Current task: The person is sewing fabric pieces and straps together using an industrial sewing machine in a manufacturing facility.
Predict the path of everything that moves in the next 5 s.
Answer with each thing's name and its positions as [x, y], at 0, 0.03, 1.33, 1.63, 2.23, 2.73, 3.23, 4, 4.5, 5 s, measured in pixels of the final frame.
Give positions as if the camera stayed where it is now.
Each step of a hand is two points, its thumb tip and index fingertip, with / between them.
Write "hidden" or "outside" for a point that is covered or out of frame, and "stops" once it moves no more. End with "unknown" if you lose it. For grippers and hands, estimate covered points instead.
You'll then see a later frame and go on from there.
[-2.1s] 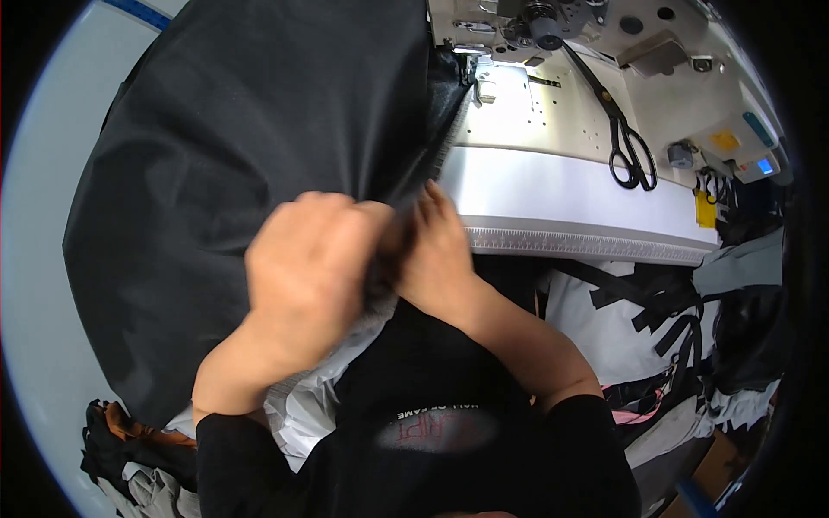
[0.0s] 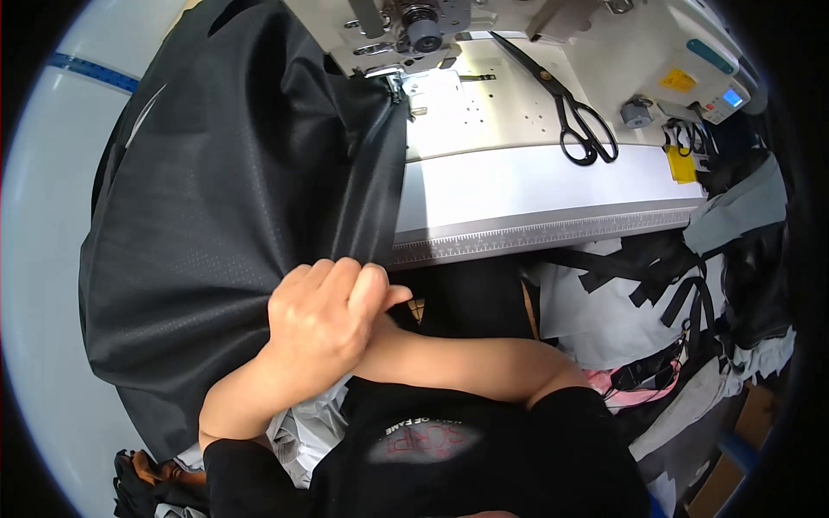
large black fabric panel: [240, 201] [235, 206] [208, 196] [188, 204] [175, 186] [195, 215] [257, 244] [245, 210] [216, 193] [183, 191]
grey fabric panel with white backing: hidden hidden [325, 329] [312, 308] [315, 336] [353, 312] [319, 459] [364, 382] [344, 339] [339, 287]
left hand: [353, 298]/[353, 284] [360, 305]/[360, 291] [397, 202]/[392, 199] [383, 170]/[380, 163] [242, 231]/[239, 196] [199, 327]/[203, 303] [432, 381]/[425, 383] [398, 326]/[403, 262] [388, 253]/[386, 200] [375, 173]/[363, 125]
right hand: [320, 340]/[314, 324] [332, 350]/[326, 337] [398, 272]/[380, 260] [345, 300]/[321, 286] [406, 418]/[393, 410] [430, 289]/[411, 271] [449, 324]/[453, 328] [434, 294]/[436, 289] [418, 237]/[411, 225] [401, 164]/[390, 159]

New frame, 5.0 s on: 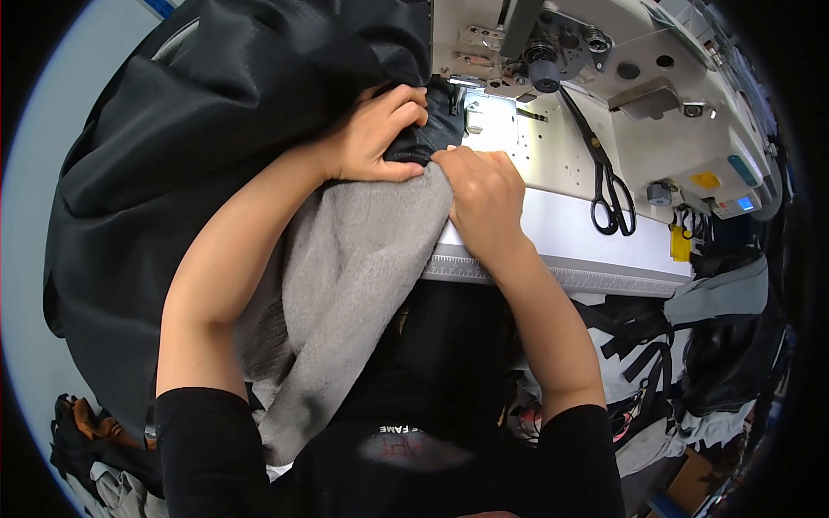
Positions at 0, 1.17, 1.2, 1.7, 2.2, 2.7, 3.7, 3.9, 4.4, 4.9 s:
large black fabric panel: [214, 129] [240, 203] [249, 211] [278, 212] [264, 198] [251, 179] [245, 195] [168, 173] [205, 180] [206, 191]
grey fabric panel with white backing: [350, 278] [372, 308] [388, 316] [382, 333] [375, 352] [368, 371] [405, 289] [337, 265] [365, 278] [364, 276]
left hand: [416, 176]/[419, 126] [240, 345]/[261, 307] [282, 378]/[303, 347] [425, 404]/[409, 378] [401, 303]/[425, 252] [416, 209]/[424, 176] [330, 206]/[313, 168] [280, 132]/[260, 126] [255, 283]/[249, 246] [211, 281]/[215, 265]
right hand: [449, 177]/[440, 168] [436, 343]/[441, 333] [436, 348]/[440, 340] [448, 371]/[452, 374] [447, 318]/[447, 323] [447, 273]/[452, 279] [358, 349]/[353, 334] [328, 376]/[313, 366] [404, 361]/[393, 353] [408, 358]/[399, 349]

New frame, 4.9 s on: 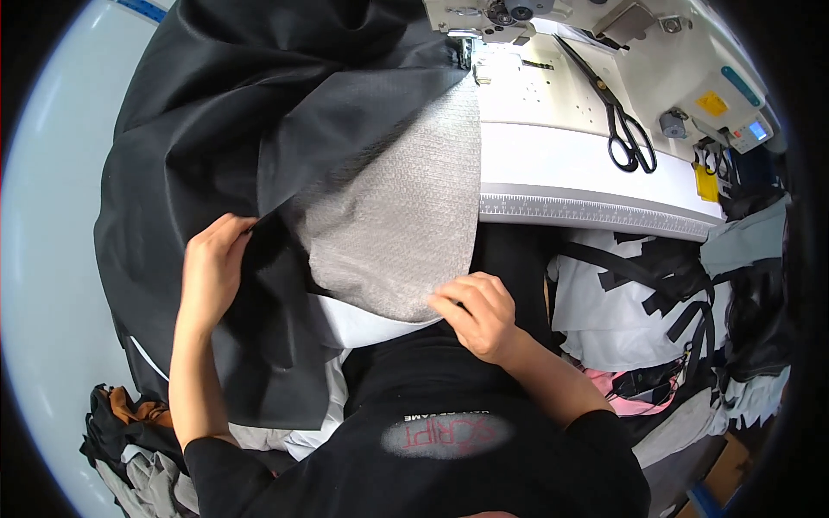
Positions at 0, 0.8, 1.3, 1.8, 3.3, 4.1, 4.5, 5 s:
large black fabric panel: [240, 155] [299, 177] [298, 157] [287, 126] [100, 213] [217, 59] [275, 213] [311, 194]
grey fabric panel with white backing: [395, 227] hidden hidden hidden [311, 288] [384, 224] [470, 271] [121, 315]
left hand: [246, 238]/[249, 222] [439, 262]/[438, 215] [431, 202]/[423, 173] [430, 102]/[418, 89] outside [207, 138]/[238, 79] [409, 438]/[347, 431] [452, 417]/[402, 400]
right hand: [444, 309]/[434, 298] [477, 328]/[475, 328] [484, 255]/[486, 267] [483, 171]/[471, 162] [324, 269]/[323, 247] [452, 264]/[451, 248] [454, 273]/[479, 222] [472, 293]/[458, 262]

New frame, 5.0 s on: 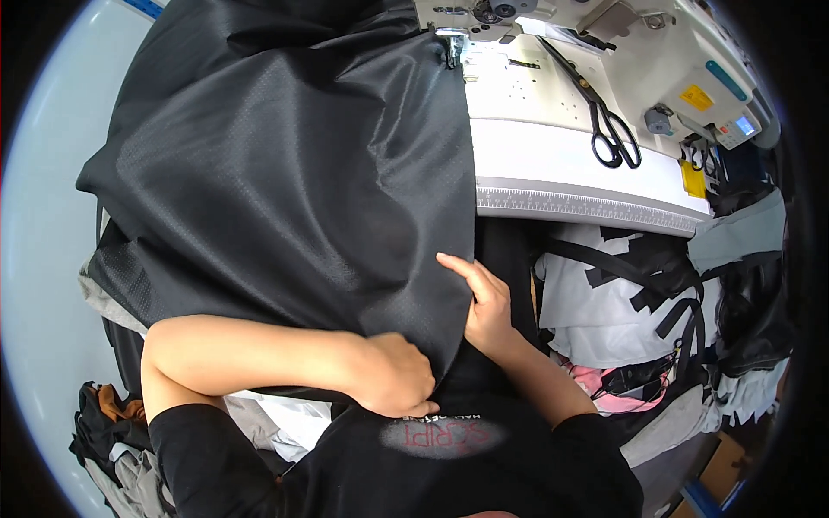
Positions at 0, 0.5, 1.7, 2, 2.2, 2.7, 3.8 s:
large black fabric panel: [298, 188] [287, 160] [265, 215] [216, 216] [202, 219] [217, 144] [231, 353]
grey fabric panel with white backing: [110, 304] [110, 280] [163, 340] [283, 334] [304, 300] [314, 336] [366, 398]
left hand: [437, 411]/[387, 394] [416, 218]/[433, 177] [395, 379]/[394, 291] [134, 239]/[128, 201] [169, 118]/[151, 129] [288, 196]/[272, 130] [285, 438]/[293, 430]
right hand: [457, 287]/[442, 255] [446, 288]/[432, 268] [442, 211]/[457, 184] [329, 245]/[345, 215] [335, 385]/[325, 351] [398, 425]/[365, 442] [336, 439]/[321, 425]

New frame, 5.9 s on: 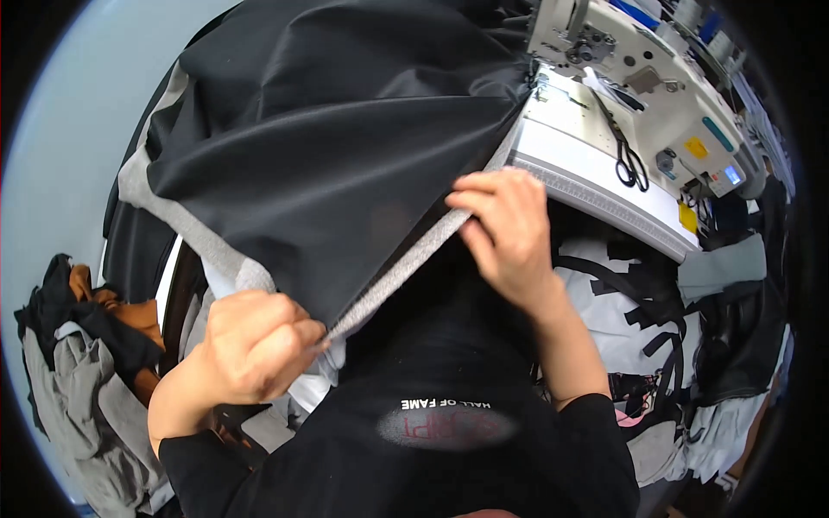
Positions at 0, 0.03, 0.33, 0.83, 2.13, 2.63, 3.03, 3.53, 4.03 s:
large black fabric panel: [330, 149] [338, 143] [351, 144] [404, 142] [418, 97] [419, 81] [425, 70] [413, 56] [411, 47]
grey fabric panel with white backing: [395, 272] [408, 273] [232, 266] [259, 243] [349, 214] [386, 203] [413, 182] [440, 168] [451, 174]
left hand: [318, 341]/[313, 333] [322, 346]/[317, 338] [358, 369]/[348, 379] [383, 407]/[366, 395] [484, 184]/[493, 162] [492, 140]/[510, 126] [500, 105]/[514, 98] [505, 66]/[516, 62] [498, 67]/[493, 59]
right hand: [460, 228]/[455, 212] [486, 208]/[481, 191] [505, 180]/[515, 177] [512, 234]/[507, 210] [502, 270]/[497, 258] [518, 221]/[511, 203] [521, 176]/[519, 165] [536, 138]/[529, 119] [539, 123]/[538, 109]

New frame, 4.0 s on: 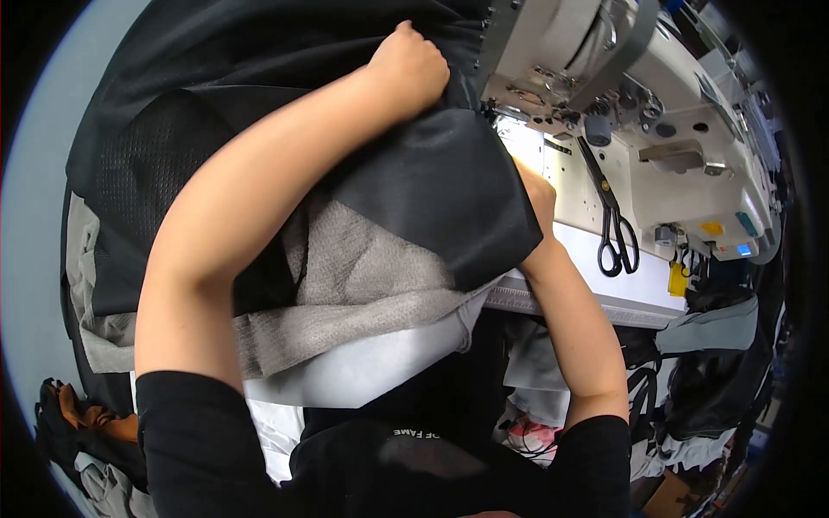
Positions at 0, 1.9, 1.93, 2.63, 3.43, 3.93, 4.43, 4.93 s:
large black fabric panel: [285, 97] [305, 108] [309, 108] [315, 158] [286, 117] [262, 118] [266, 134] [303, 121]
grey fabric panel with white backing: [363, 298] [334, 301] [341, 301] [214, 332] [347, 282] [337, 279] [361, 313] [357, 329]
left hand: [422, 84]/[415, 71] [374, 235]/[436, 225] [376, 228]/[433, 213] [403, 332]/[441, 301] [423, 217]/[453, 189] [393, 199]/[420, 145] [413, 215]/[453, 201] [443, 251]/[460, 229]
right hand: [483, 190]/[482, 166] [431, 321]/[428, 302] [432, 322]/[428, 302] [434, 342]/[431, 325] [451, 237]/[446, 220] [329, 402]/[338, 395] [432, 323]/[423, 305] [447, 301]/[447, 288]

